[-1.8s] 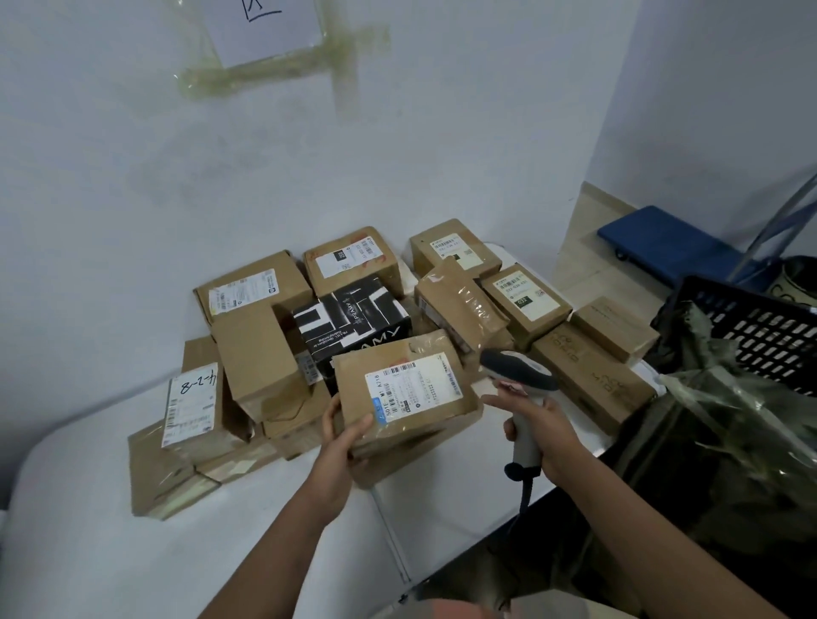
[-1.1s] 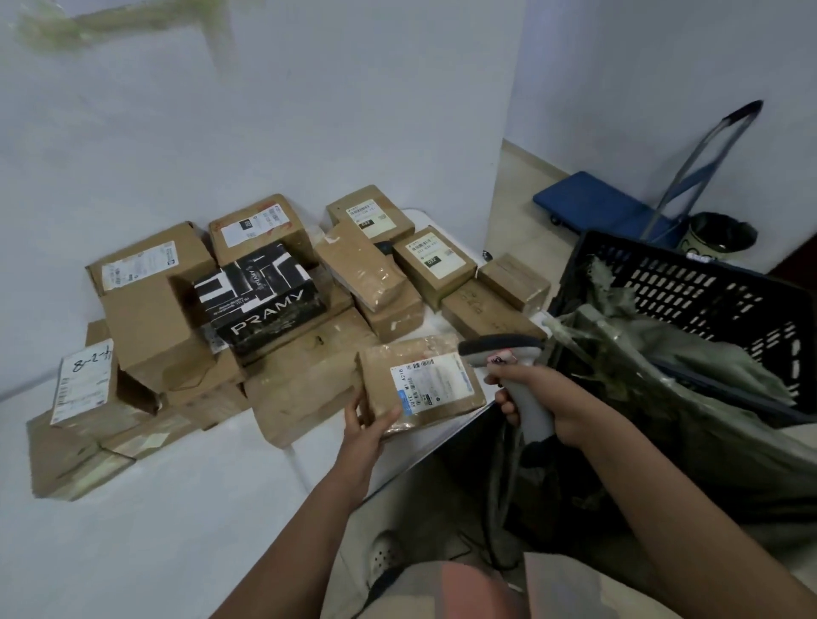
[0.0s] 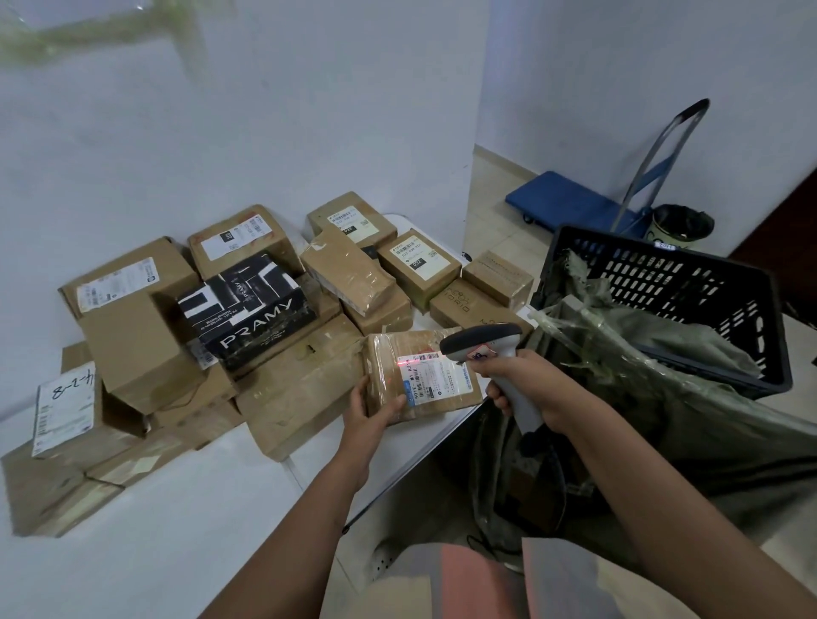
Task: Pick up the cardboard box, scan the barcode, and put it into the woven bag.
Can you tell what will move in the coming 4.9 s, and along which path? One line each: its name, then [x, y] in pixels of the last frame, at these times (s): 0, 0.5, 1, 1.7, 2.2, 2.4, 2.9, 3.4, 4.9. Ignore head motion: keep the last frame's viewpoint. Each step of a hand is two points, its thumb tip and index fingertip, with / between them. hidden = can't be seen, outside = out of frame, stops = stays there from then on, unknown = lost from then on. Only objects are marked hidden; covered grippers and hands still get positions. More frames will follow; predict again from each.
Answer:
gray handheld barcode scanner: [502, 368] [529, 373] [663, 481] [726, 503] [731, 520] [728, 513] [703, 505] [656, 461] [454, 333]
wide taped cardboard box with white and blue label: [423, 374] [426, 375] [538, 473] [594, 505] [640, 583] [591, 526] [541, 437] [535, 430] [535, 430]
slim taped cardboard box with white label: [347, 271] [347, 271] [347, 271] [347, 271] [347, 271] [347, 271] [347, 271] [347, 271] [366, 274]
left hand: [407, 397]/[372, 374] [408, 398]/[379, 377] [514, 460]/[510, 469] [622, 487]/[569, 465] [654, 545]/[626, 557] [599, 485]/[586, 509] [550, 428]/[538, 433] [551, 451]/[546, 455] [357, 280]/[355, 224]
right hand: [470, 366]/[470, 371] [501, 368]/[504, 377] [642, 457]/[639, 470] [699, 480]/[702, 492] [704, 499]/[710, 513] [703, 493]/[708, 507] [677, 485]/[683, 495] [631, 446]/[634, 455] [432, 321]/[437, 330]

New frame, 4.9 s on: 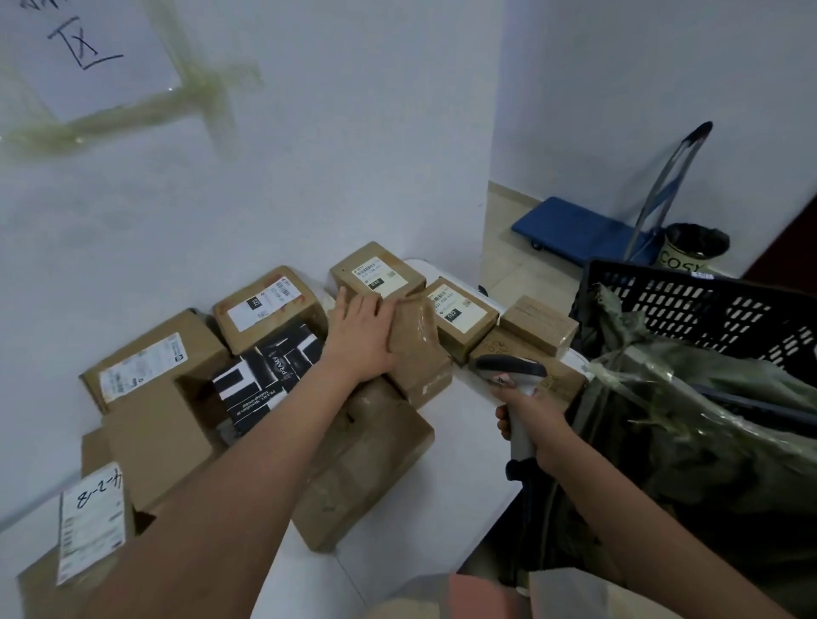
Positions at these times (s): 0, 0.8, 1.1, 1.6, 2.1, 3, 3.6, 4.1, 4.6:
gray handheld barcode scanner: [517, 402] [573, 443] [570, 440] [553, 437] [556, 437] outside outside [697, 498] [471, 455]
slim taped cardboard box with white label: [406, 337] [461, 464] [462, 465] [462, 461] [463, 462] [636, 573] hidden hidden hidden
left hand: [403, 349]/[396, 289] [464, 450]/[438, 443] [471, 473]/[428, 447] [471, 468]/[428, 448] [471, 468]/[429, 449] [667, 542]/[648, 557] [707, 563]/[691, 556] [594, 524]/[600, 518] [368, 480]/[373, 458]
right hand: [490, 390]/[495, 399] [543, 432]/[546, 440] [540, 430]/[542, 439] [523, 433]/[523, 439] [525, 431]/[527, 438] [816, 547]/outside outside [668, 483]/[668, 495] [445, 449]/[450, 457]

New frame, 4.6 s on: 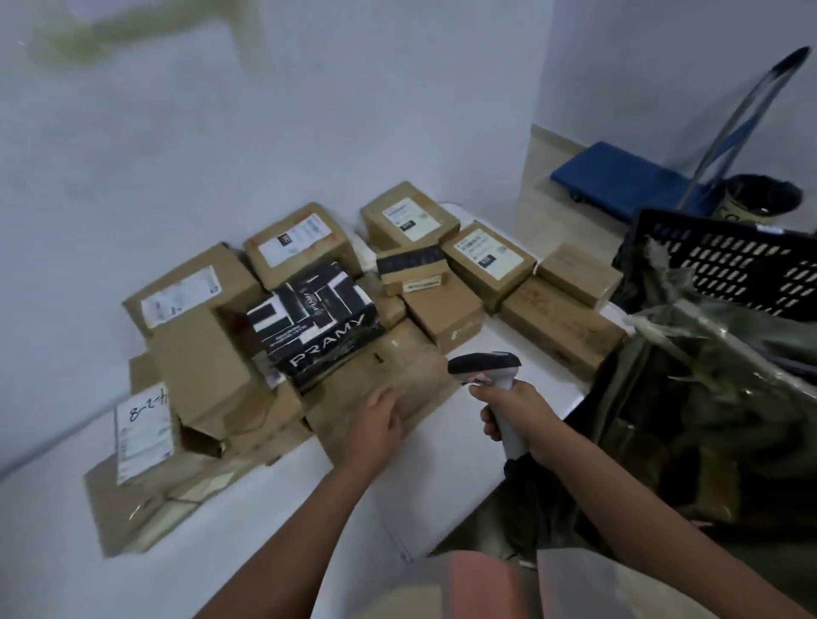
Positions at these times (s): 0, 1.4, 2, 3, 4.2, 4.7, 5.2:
gray handheld barcode scanner: [498, 396] [394, 332] [524, 353] [552, 404] [600, 416] [607, 420] [734, 454]
small oblong cardboard box with shipping label: [208, 370] [204, 302] [407, 380] [489, 399] [498, 408] [502, 406] [600, 431]
left hand: [392, 413]/[397, 394] [192, 284]/[170, 265] [383, 363]/[403, 368] [520, 405]/[453, 346] [483, 400]/[436, 372] [485, 398]/[438, 370] [555, 406]/[545, 407]
right hand: [471, 388]/[476, 396] [365, 328]/[372, 335] [497, 343]/[500, 354] [526, 389]/[526, 398] [576, 420]/[575, 426] [580, 422]/[581, 429] [703, 429]/[698, 448]

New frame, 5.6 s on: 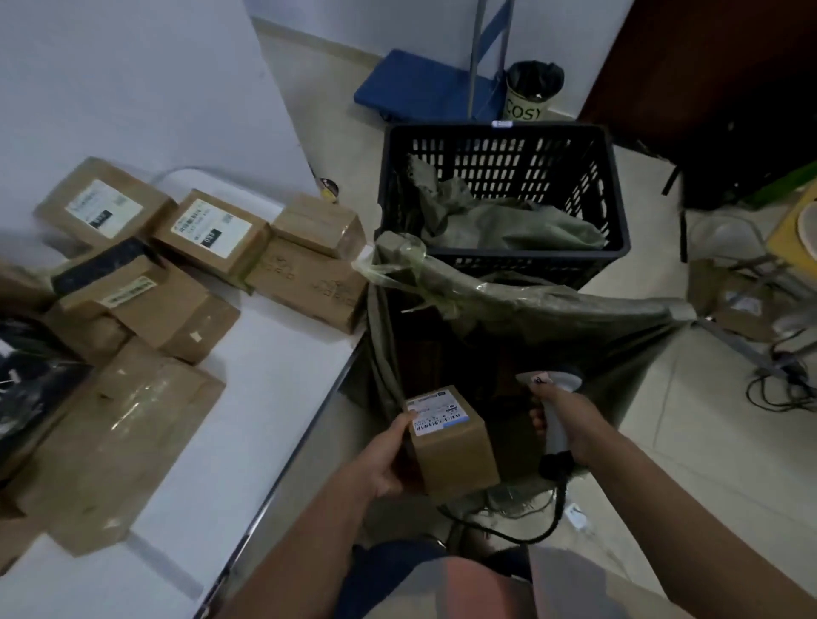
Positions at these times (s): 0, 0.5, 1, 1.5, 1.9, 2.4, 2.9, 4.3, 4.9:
gray handheld barcode scanner: [553, 405] [577, 411] [535, 399] [224, 385] outside [21, 374] [31, 366] [78, 362] [17, 380]
small oblong cardboard box with shipping label: [449, 442] [473, 383] [467, 420] stops
black and white PRAMY box: [32, 383] [32, 383] [32, 383] [32, 383] [32, 383] [33, 370] [29, 363] outside outside
left hand: [425, 414]/[439, 433] [485, 370]/[455, 377] [439, 414]/[435, 412] [194, 430]/[206, 415] outside outside outside outside outside
right hand: [529, 385]/[530, 404] [552, 391]/[554, 408] [512, 383]/[510, 397] [187, 388]/[206, 398] outside outside/[6, 381] outside/[7, 373] [32, 355]/[58, 357] outside

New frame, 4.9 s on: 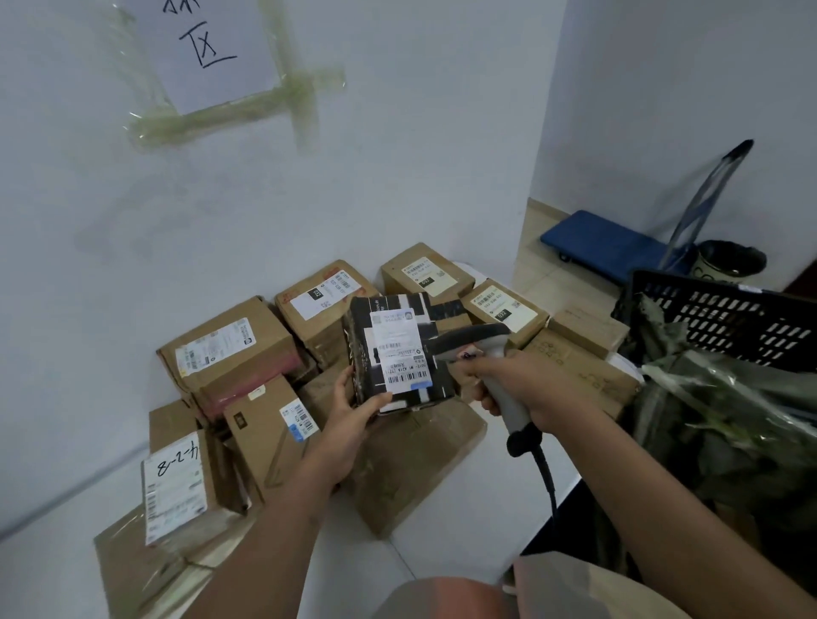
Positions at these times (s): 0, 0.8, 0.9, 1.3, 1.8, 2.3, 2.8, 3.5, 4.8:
gray handheld barcode scanner: [489, 369] [498, 374] [499, 374] [535, 385] [804, 529] outside outside outside [470, 410]
black and white PRAMY box: [397, 352] [403, 347] [402, 345] [433, 345] [664, 447] [774, 546] [681, 525] [745, 532] hidden
left hand: [396, 394]/[357, 364] [408, 391]/[366, 358] [408, 390]/[366, 357] [429, 396]/[389, 360] [621, 477]/[592, 433] [746, 534]/[689, 522] [626, 493]/[619, 523] [620, 491]/[623, 512] [396, 451]/[403, 443]
right hand: [459, 365]/[464, 371] [464, 374]/[467, 376] [468, 374]/[469, 376] [504, 379]/[506, 386] [770, 496]/[773, 514] outside outside [813, 553]/[816, 571] [439, 407]/[450, 421]

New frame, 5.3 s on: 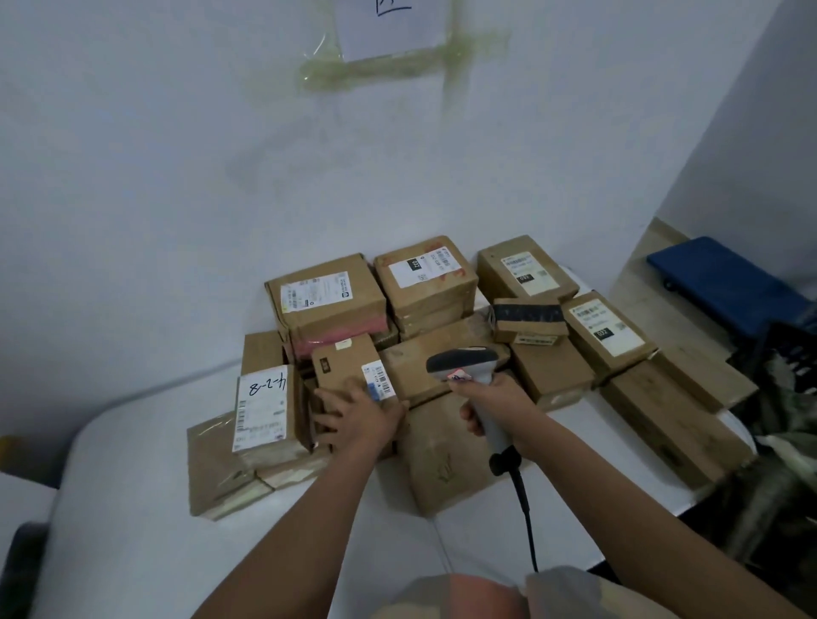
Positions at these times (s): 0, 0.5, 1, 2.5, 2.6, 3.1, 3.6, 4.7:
gray handheld barcode scanner: [479, 389] [491, 401] [533, 419] [533, 443] [535, 444] [543, 445] [586, 470] outside
flat cardboard box with black logo and blue barcode label: [354, 380] [360, 391] [461, 436] [465, 426] [464, 427] [463, 426] [479, 423] [746, 544]
left hand: [406, 400]/[350, 379] [398, 419]/[358, 361] [456, 481]/[476, 426] [445, 470]/[416, 420] [445, 469]/[416, 420] [446, 468]/[419, 419] [454, 474]/[455, 408] [714, 560]/[676, 517]
right hand: [449, 381]/[455, 393] [464, 391]/[469, 403] [504, 407]/[511, 418] [506, 444]/[511, 455] [508, 444]/[514, 455] [517, 445]/[526, 458] [557, 462]/[568, 481] [813, 563]/outside

